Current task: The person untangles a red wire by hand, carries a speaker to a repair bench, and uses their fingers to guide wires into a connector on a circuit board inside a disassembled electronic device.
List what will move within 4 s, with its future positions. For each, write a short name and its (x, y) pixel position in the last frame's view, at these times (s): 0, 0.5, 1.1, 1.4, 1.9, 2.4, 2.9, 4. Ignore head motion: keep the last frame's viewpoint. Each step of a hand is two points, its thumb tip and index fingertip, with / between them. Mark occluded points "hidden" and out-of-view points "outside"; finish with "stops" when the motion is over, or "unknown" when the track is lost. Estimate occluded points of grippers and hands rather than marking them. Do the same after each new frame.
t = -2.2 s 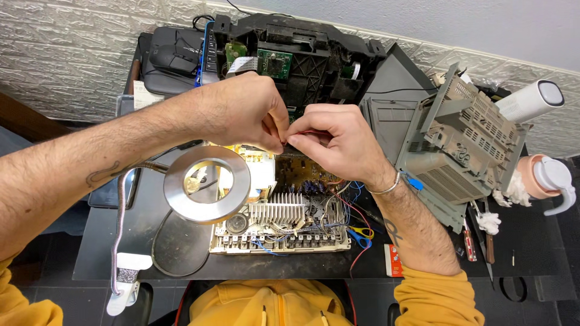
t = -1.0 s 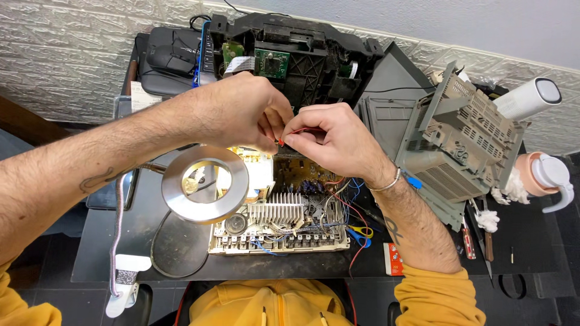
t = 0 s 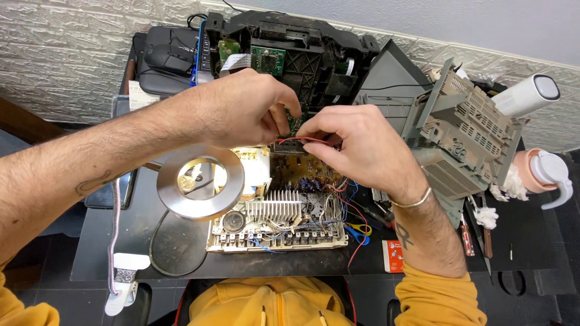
left hand: (273, 136)/(297, 120) (278, 134)/(299, 119) (286, 133)/(291, 123) (286, 135)/(289, 124) (283, 131)/(290, 129) (274, 137)/(292, 128) (275, 146)/(276, 128) (279, 146)/(284, 137)
right hand: (307, 144)/(296, 135) (296, 134)/(288, 111) (296, 129)/(290, 108) (297, 129)/(291, 108) (298, 130)/(289, 110) (296, 135)/(285, 115) (295, 139)/(283, 118) (295, 134)/(285, 121)

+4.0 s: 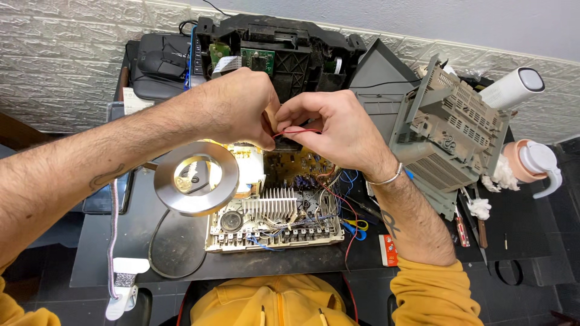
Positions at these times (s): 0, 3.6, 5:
red and black speaker wire: (350, 208) (300, 230) (494, 323)
left hand: (272, 143)/(276, 135) (299, 227)/(296, 230) (356, 324)/(360, 312)
right hand: (286, 131)/(276, 118) (333, 271)/(348, 260) outside/(486, 325)

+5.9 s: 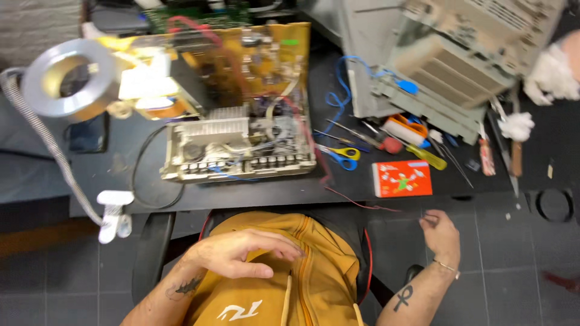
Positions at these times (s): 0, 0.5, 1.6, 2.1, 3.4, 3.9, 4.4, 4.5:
red and black speaker wire: (324, 181) (324, 181) (324, 181) (288, 195) (383, 215) stops
left hand: (272, 272)/(298, 258) (213, 280)/(244, 250) (242, 264)/(265, 247) (310, 223)/(314, 214) (329, 218)/(328, 235) unknown
right hand: (424, 221)/(427, 214) (438, 217)/(438, 215) (490, 205)/(490, 212) (392, 200)/(399, 199) (376, 198)/(390, 190) (386, 177)/(399, 172) (379, 174)/(390, 170) (379, 177)/(389, 174)

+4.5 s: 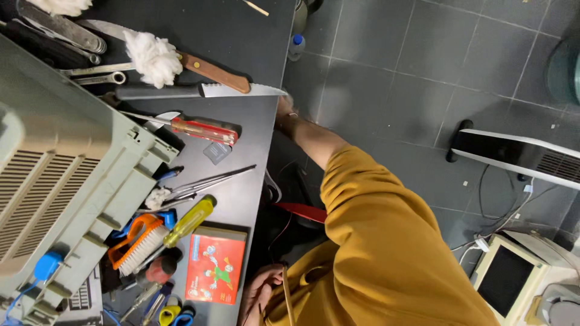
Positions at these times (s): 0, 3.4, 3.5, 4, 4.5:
red and black speaker wire: (279, 234) (332, 196) (335, 197) (335, 226) outside
right hand: (261, 108)/(261, 92) (391, 172)/(397, 173) (391, 177)/(397, 176) (359, 212)/(377, 216) outside

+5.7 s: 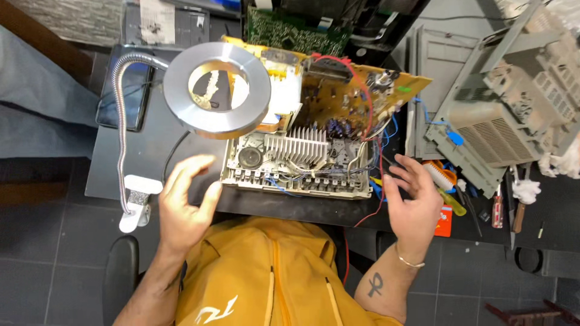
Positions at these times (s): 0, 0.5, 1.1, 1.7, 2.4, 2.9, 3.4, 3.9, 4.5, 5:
left hand: (218, 181)/(212, 160) (233, 183)/(227, 155) (254, 186)/(240, 154) (254, 169)/(235, 151) (255, 165)/(241, 148) (256, 157)/(253, 139) (237, 154)/(230, 134) (237, 166)/(231, 153) (234, 170)/(229, 152) (231, 170)/(226, 152)
right hand: (387, 178)/(404, 160) (380, 187)/(379, 172) (380, 186)/(382, 170) (380, 183)/(379, 172) (378, 183)/(378, 170) (379, 187)/(378, 173) (388, 189)/(388, 175) (398, 186)/(396, 177) (401, 184)/(398, 190) (400, 184)/(398, 189)

